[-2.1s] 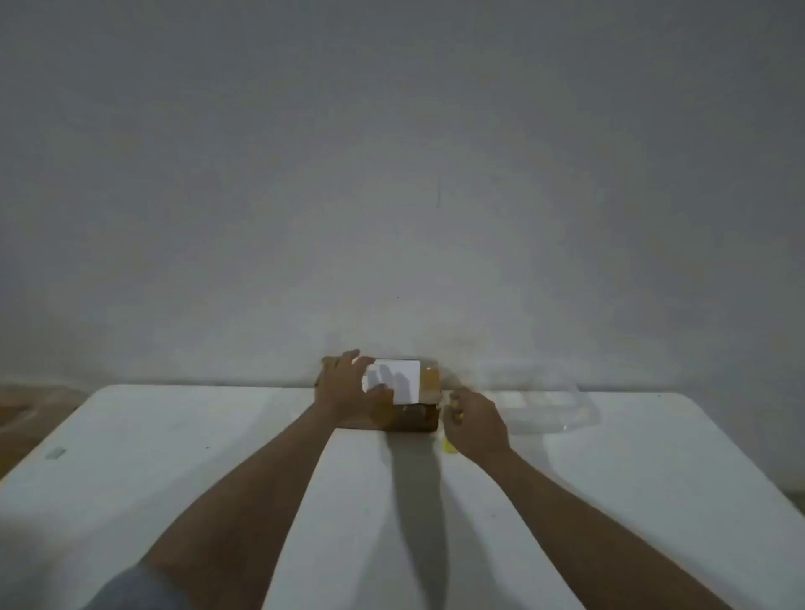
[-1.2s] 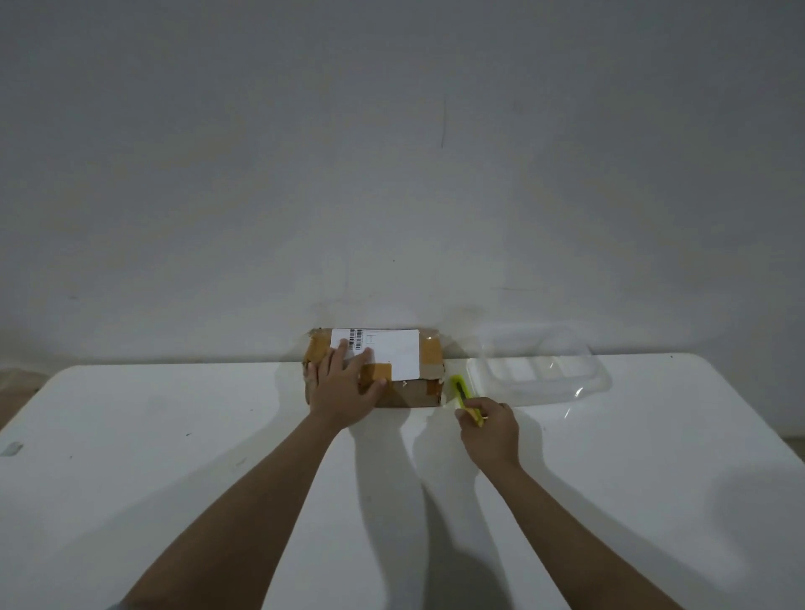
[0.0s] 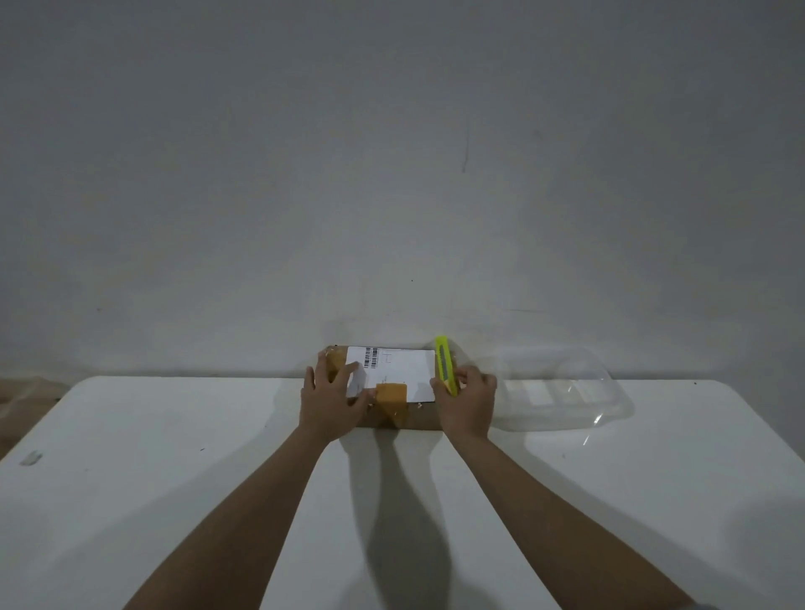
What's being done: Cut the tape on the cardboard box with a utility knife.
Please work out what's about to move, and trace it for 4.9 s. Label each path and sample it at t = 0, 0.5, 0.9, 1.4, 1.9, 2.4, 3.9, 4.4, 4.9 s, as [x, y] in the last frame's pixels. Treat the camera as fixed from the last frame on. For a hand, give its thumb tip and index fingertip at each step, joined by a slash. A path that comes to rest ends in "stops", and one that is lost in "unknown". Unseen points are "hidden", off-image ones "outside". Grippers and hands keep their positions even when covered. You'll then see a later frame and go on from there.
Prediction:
cardboard box with white label: [394, 387] [393, 387] [411, 425] [411, 496] stops
yellow-green utility knife: [447, 367] [441, 370] [473, 409] [501, 481] [541, 486] [555, 499] [551, 488] [552, 494] [558, 507]
left hand: [372, 387]/[353, 369] [374, 393]/[353, 366] [392, 429]/[364, 390] [392, 508]/[365, 460] [483, 507]/[465, 444] stops
right hand: [433, 381]/[451, 373] [429, 378]/[441, 347] [457, 422]/[472, 379] [489, 497]/[494, 442] [544, 505]/[535, 455] [559, 509]/[551, 478] [555, 494]/[544, 479] [556, 503]/[545, 486] [564, 510]/[552, 498]

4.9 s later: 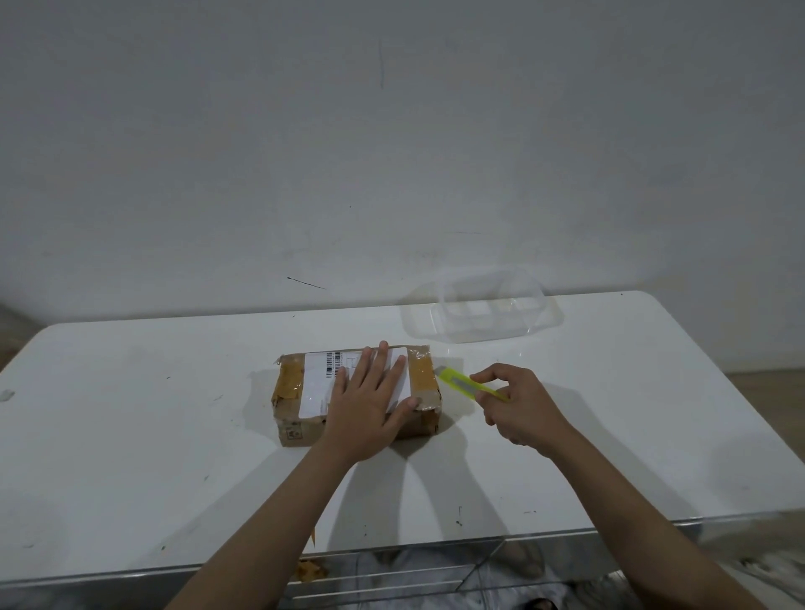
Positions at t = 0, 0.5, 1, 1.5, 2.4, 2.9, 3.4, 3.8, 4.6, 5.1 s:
yellow-green utility knife: [473, 386] [472, 393] [472, 401] [475, 407] [465, 372] [463, 378] [470, 381] [472, 390] [476, 412] [479, 391]
left hand: [413, 394]/[400, 353] [411, 393]/[400, 352] [411, 394]/[400, 353] [411, 394]/[400, 353] [410, 393]/[400, 352] [410, 394]/[399, 353] [411, 395]/[400, 354] [411, 396]/[402, 354] [411, 395]/[401, 353] [361, 414]/[380, 359]
right hand: [480, 390]/[471, 381] [479, 397]/[469, 390] [480, 404]/[470, 395] [487, 409]/[477, 401] [470, 376]/[466, 366] [469, 382]/[461, 370] [476, 384]/[468, 376] [481, 393]/[473, 386] [484, 415]/[476, 407] [491, 396]/[482, 385]

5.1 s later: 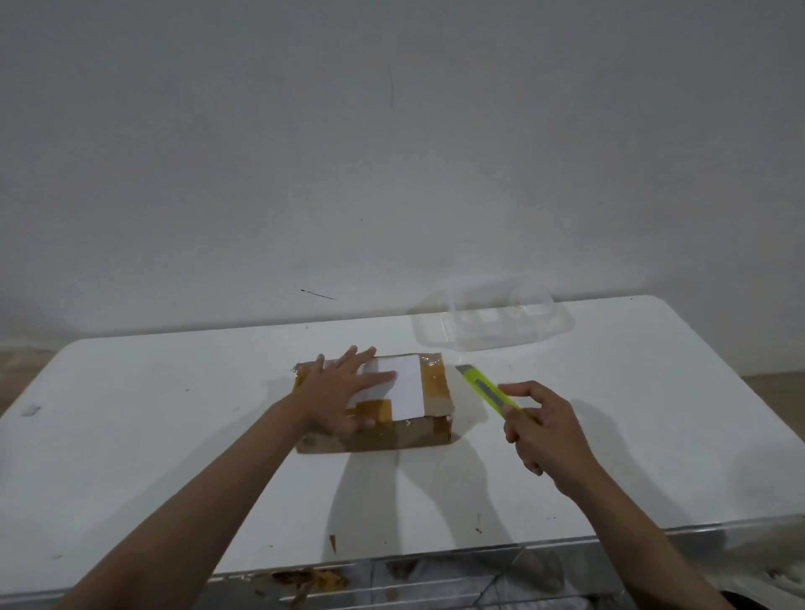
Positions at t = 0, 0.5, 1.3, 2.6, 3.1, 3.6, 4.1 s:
cardboard box with white label: [374, 401] [384, 411] [386, 411] stops
yellow-green utility knife: [494, 396] [475, 404] [443, 401] [448, 403] [449, 406] [448, 399] [450, 412]
left hand: [377, 422]/[394, 368] [399, 420]/[370, 365] [403, 421]/[385, 366] [405, 421]/[383, 368] [407, 418]/[384, 367] stops
right hand: [506, 401]/[497, 390] [487, 411]/[480, 399] [445, 404]/[441, 393] [454, 406]/[450, 398] [459, 412]/[453, 401] [454, 402]/[449, 393] [455, 413]/[448, 406]

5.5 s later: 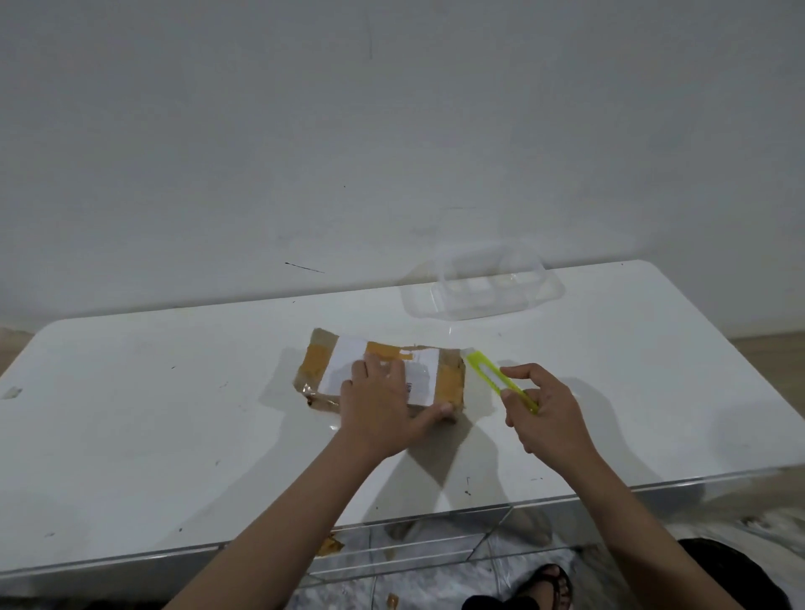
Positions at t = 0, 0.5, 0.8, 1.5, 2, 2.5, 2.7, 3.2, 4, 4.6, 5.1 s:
cardboard box with white label: [380, 377] [383, 382] [385, 391] [386, 394] [385, 396] [385, 396] [386, 396] stops
yellow-green utility knife: [501, 381] [499, 380] [494, 372] [482, 370] [480, 378] [482, 386] [488, 388] [490, 381] [508, 396] [497, 376] [508, 369]
left hand: [448, 402]/[393, 360] [453, 399]/[425, 351] [460, 395]/[420, 356] [457, 397]/[416, 355] [457, 399]/[417, 356] [457, 398]/[415, 355] [458, 399]/[416, 356] [461, 406]/[419, 357] [460, 409]/[420, 359] [460, 408]/[421, 357] [460, 408]/[429, 358]
right hand: [506, 388]/[498, 377] [508, 390]/[497, 375] [502, 381]/[493, 366] [498, 380]/[489, 368] [494, 387]/[485, 373] [499, 392]/[491, 380] [506, 397]/[495, 383] [515, 379]/[496, 369] [533, 391]/[517, 386] [515, 379]/[500, 370] [518, 375]/[508, 361]

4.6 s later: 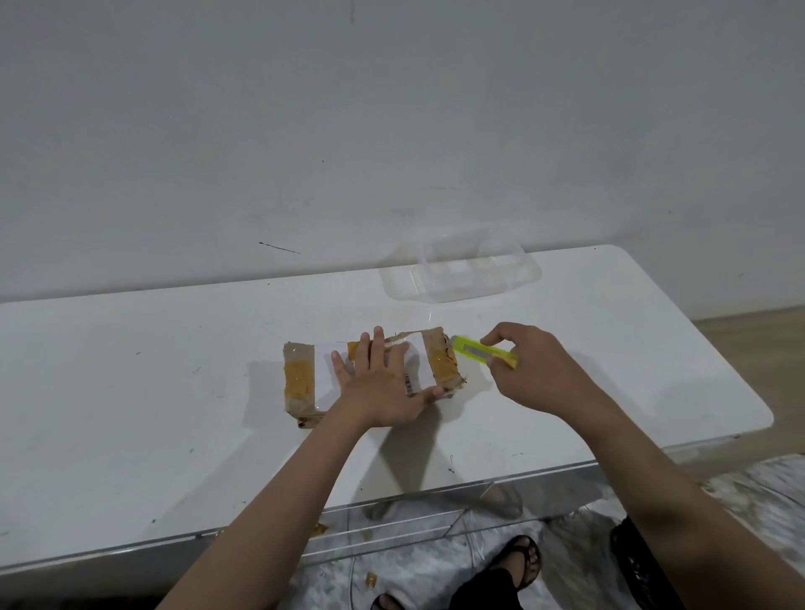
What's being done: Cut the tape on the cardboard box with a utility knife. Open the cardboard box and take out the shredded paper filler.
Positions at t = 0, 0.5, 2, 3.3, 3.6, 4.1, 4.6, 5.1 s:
cardboard box with white label: [371, 376] [374, 371] [347, 325] [273, 307] [274, 310] [297, 323] [307, 311] [311, 317]
yellow-green utility knife: [484, 353] [493, 346] [411, 303] [392, 280] stops
left hand: [443, 387]/[403, 338] [444, 387]/[411, 339] [361, 374]/[348, 328] [280, 348]/[251, 302] [278, 344]/[236, 303] [269, 328]/[189, 302] [245, 315]/[218, 329] [249, 325]/[237, 301]
right hand: [498, 357]/[484, 349] [501, 354]/[491, 340] [415, 317]/[410, 296] [338, 322]/[348, 282] [342, 317]/[342, 288] [354, 291]/[383, 263] [350, 279]/[350, 258] [343, 296]/[344, 271]

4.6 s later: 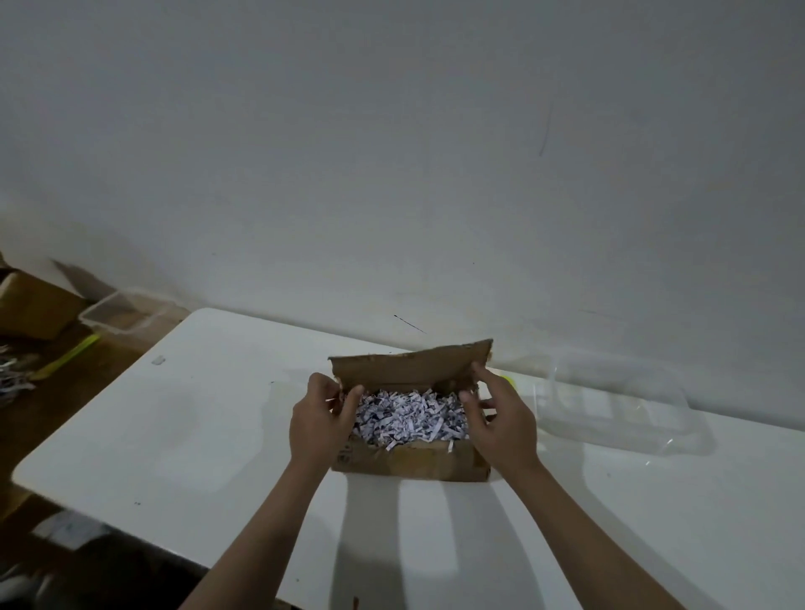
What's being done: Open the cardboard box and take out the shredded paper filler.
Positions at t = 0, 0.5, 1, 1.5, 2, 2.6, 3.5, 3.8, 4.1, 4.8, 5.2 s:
bunch of white shredded paper: [409, 418] [409, 418] [409, 418] [409, 421] [410, 425] [407, 429] [407, 431] [408, 425] [413, 409] [534, 421] [623, 517]
left hand: [359, 389]/[334, 393] [361, 396]/[358, 369] [386, 395]/[382, 376] [389, 413]/[383, 387] [400, 446]/[386, 396] [396, 460]/[397, 415] [399, 476]/[400, 416] [396, 464]/[394, 405] [400, 447]/[399, 385] [498, 456]/[509, 394] [591, 545]/[599, 477]
right hand: [465, 390]/[472, 365] [454, 399]/[462, 371] [437, 400]/[437, 381] [413, 430]/[425, 391] [411, 442]/[414, 399] [418, 454]/[409, 413] [424, 458]/[410, 417] [425, 448]/[415, 406] [433, 432]/[421, 390] [558, 456]/[538, 408] [646, 556]/[635, 512]

